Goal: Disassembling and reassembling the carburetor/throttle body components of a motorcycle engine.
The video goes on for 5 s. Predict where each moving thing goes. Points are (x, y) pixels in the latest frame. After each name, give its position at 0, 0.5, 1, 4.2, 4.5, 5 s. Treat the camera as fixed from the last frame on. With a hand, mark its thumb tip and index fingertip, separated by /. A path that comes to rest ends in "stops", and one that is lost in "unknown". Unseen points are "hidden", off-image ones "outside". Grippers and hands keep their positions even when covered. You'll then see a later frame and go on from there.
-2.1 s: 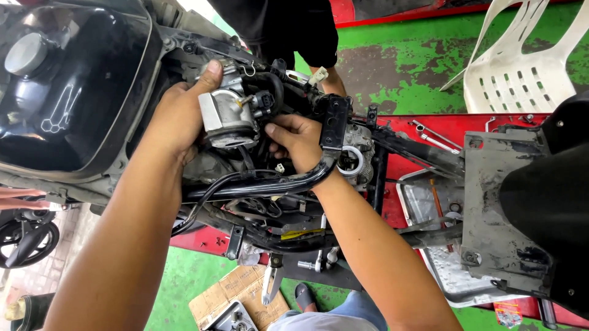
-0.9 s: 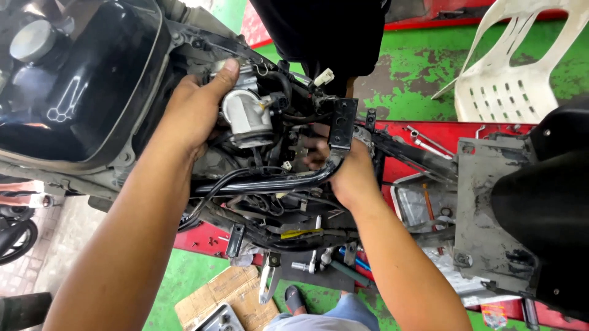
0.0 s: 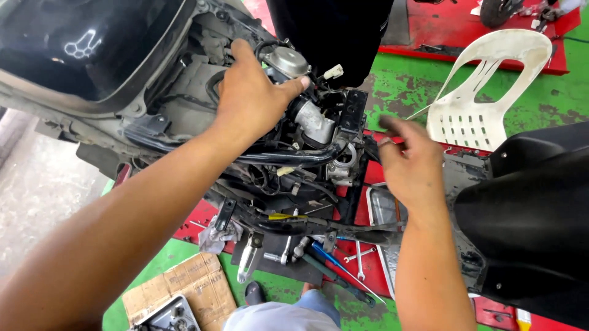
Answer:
silver carburetor with intake manifold: (294, 87) (304, 91) (304, 104) (287, 120) stops
left hand: (304, 80)/(252, 59) (314, 100)/(267, 73) (314, 119)/(269, 76) unknown
right hand: (384, 139)/(381, 115) (315, 138)/(322, 102) (313, 139)/(318, 102) (298, 143)/(309, 110) (309, 150)/(312, 114) unknown

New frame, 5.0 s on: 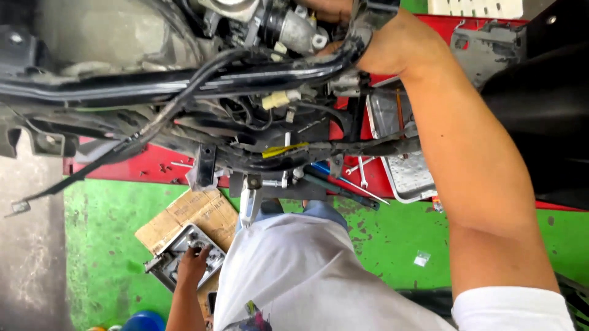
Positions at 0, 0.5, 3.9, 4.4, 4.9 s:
silver carburetor with intake manifold: (249, 7) (249, 9) hidden hidden outside
left hand: (207, 246)/(200, 250) (207, 211)/(199, 209) (221, 232)/(213, 233) (215, 224)/(206, 222) unknown

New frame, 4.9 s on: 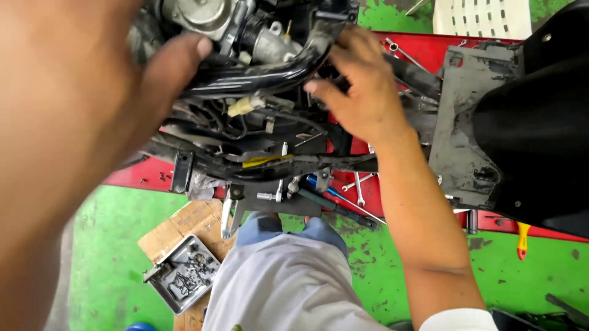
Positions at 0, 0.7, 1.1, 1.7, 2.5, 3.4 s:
silver carburetor with intake manifold: (225, 23) (246, 8) (246, 9) (242, 19) hidden hidden
crumpled gray-white rag: (202, 187) (202, 187) (202, 187) (202, 187) (202, 187) (253, 233)
right hand: (305, 83)/(311, 46) (312, 62)/(308, 56) (319, 71)/(303, 54) (300, 77)/(317, 79) (366, 228)/(363, 219) (249, 224)/(250, 219)

